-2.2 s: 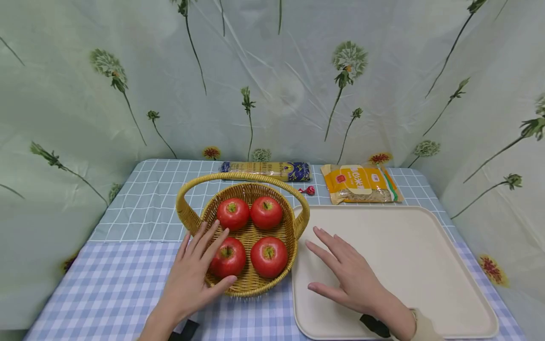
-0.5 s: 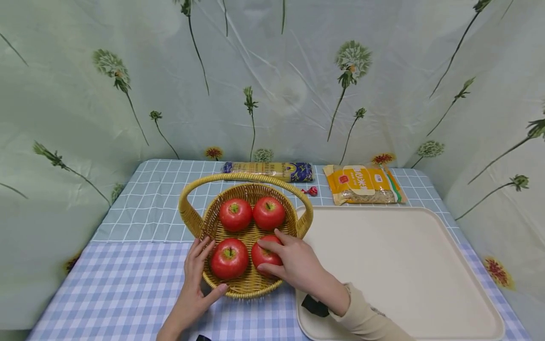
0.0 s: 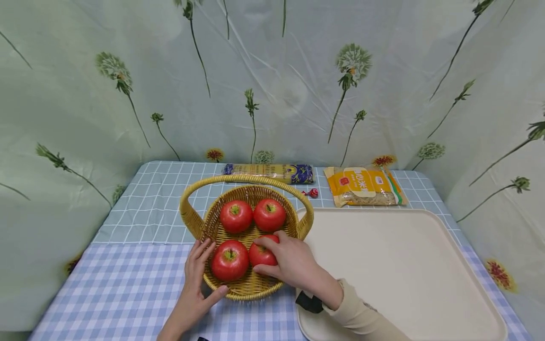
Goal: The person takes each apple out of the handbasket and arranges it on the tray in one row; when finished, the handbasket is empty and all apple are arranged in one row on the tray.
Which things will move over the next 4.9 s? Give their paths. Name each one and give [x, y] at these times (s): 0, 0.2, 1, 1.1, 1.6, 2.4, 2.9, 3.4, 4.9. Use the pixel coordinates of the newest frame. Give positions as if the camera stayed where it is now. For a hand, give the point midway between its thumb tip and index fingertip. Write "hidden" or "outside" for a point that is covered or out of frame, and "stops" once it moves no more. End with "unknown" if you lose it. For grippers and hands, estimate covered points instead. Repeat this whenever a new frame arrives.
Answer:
red apple: [267, 255] [266, 255] [267, 255] [267, 255] [281, 258] [332, 253] [331, 256] [328, 261] [324, 263]
right hand: [252, 257] [251, 258] [252, 258] [255, 258] [277, 261] [333, 253] [327, 255] [320, 260] [318, 267]

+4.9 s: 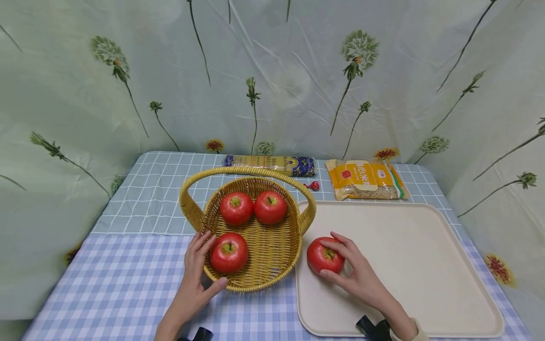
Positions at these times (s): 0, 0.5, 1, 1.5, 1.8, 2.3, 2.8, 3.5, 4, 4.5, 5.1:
red apple: [229, 253] [229, 253] [229, 253] [229, 253] [229, 253] [229, 253] [228, 254] [228, 254] [232, 255] [233, 255] [240, 256]
right hand: [318, 260] [323, 255] [302, 253] [275, 250] [245, 253] [229, 252] [228, 253] [220, 257] [226, 258] [227, 261] [233, 261]

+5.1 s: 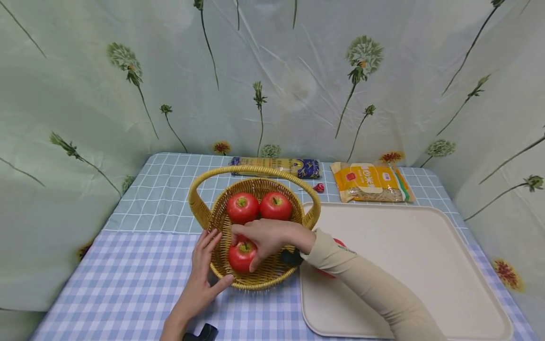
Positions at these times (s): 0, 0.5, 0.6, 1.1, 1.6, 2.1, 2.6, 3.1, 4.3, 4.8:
red apple: [245, 255] [254, 250] [255, 248] [259, 244] [272, 241] [293, 244] [329, 238] [358, 236] [367, 249] [368, 254]
right hand: [239, 259] [244, 254] [245, 252] [249, 248] [263, 247] [288, 250] [327, 240] [359, 234] [367, 243] [367, 248]

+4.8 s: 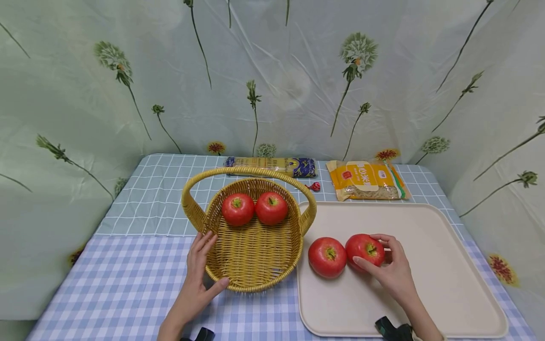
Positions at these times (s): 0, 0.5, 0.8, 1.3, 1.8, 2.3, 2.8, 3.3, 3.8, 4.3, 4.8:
right hand: [364, 247] [363, 248] [362, 247] [362, 248] [363, 248] [361, 240] [306, 240] [253, 230] [232, 216] [229, 208] [230, 210]

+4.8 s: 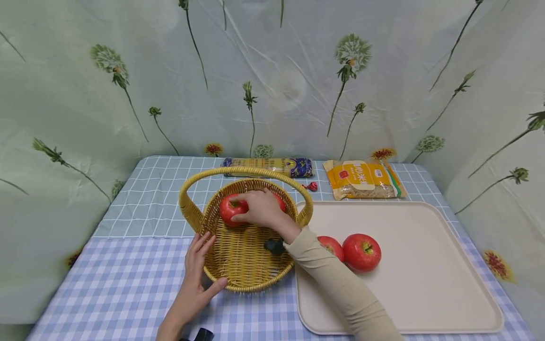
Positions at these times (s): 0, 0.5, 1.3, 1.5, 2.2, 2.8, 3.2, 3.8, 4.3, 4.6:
red apple: [235, 210] [235, 209] [233, 211] [233, 212] [234, 218] [233, 231] [234, 228] [236, 222] [245, 230] [263, 238]
right hand: [227, 210] [225, 210] [224, 216] [223, 215] [225, 223] [224, 235] [225, 233] [226, 227] [239, 237] [257, 245]

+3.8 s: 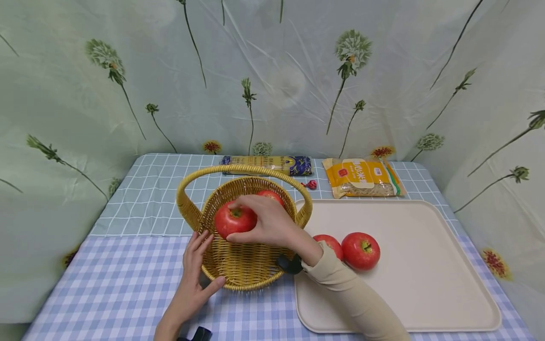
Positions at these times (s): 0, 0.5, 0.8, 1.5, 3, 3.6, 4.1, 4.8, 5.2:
red apple: [235, 221] [244, 229] [261, 237] [326, 234] [400, 236] [395, 243] stops
right hand: [225, 225] [237, 236] [256, 244] [331, 238] [403, 233] [396, 239] [394, 242] [392, 247] [395, 243]

